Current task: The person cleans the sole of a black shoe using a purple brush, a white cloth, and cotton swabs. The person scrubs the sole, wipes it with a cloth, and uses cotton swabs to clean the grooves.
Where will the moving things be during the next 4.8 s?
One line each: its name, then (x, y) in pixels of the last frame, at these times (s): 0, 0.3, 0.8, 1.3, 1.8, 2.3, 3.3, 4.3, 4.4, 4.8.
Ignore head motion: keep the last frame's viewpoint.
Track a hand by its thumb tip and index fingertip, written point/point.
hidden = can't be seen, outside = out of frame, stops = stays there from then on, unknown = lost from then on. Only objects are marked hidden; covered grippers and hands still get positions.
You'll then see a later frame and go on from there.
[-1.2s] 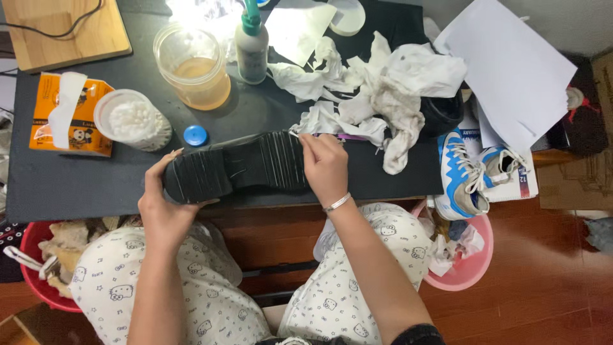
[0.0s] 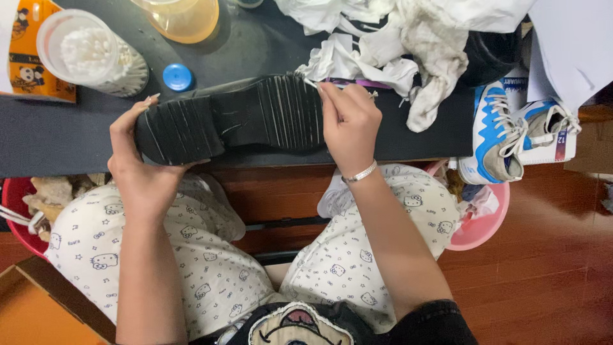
white cotton swab: (315, 85) (309, 84) (310, 103) (322, 152) (310, 85) (312, 96) (321, 87) (317, 157) (327, 135) (323, 91)
left hand: (206, 148)/(147, 112) (201, 145)/(146, 113) (204, 142)/(146, 110) (207, 144)/(146, 111) (195, 142)/(145, 113) (192, 140)/(146, 114) (203, 152)/(145, 117) (204, 152)/(142, 117) (202, 151)/(142, 117) (198, 146)/(141, 113)
right hand: (322, 89)/(321, 84) (317, 89)/(317, 84) (320, 108)/(318, 103) (331, 151)/(329, 146) (317, 89)/(317, 83) (325, 110)/(317, 97) (330, 92)/(329, 87) (329, 157)/(323, 155) (339, 135)/(333, 133) (332, 95)/(331, 90)

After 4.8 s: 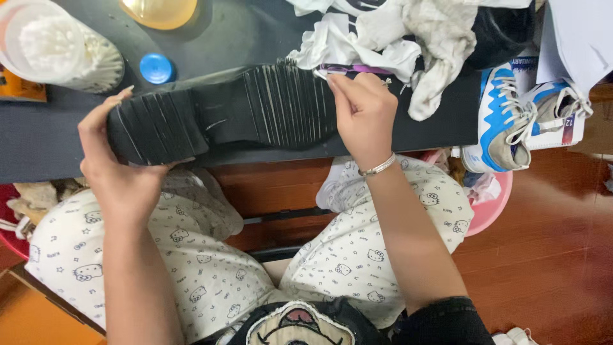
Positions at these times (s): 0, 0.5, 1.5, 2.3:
white cotton swab: (324, 77) (324, 79) (332, 82) (337, 130)
right hand: (333, 82)/(333, 75) (333, 83)/(333, 77) (342, 86)/(342, 81) (350, 132)/(348, 129)

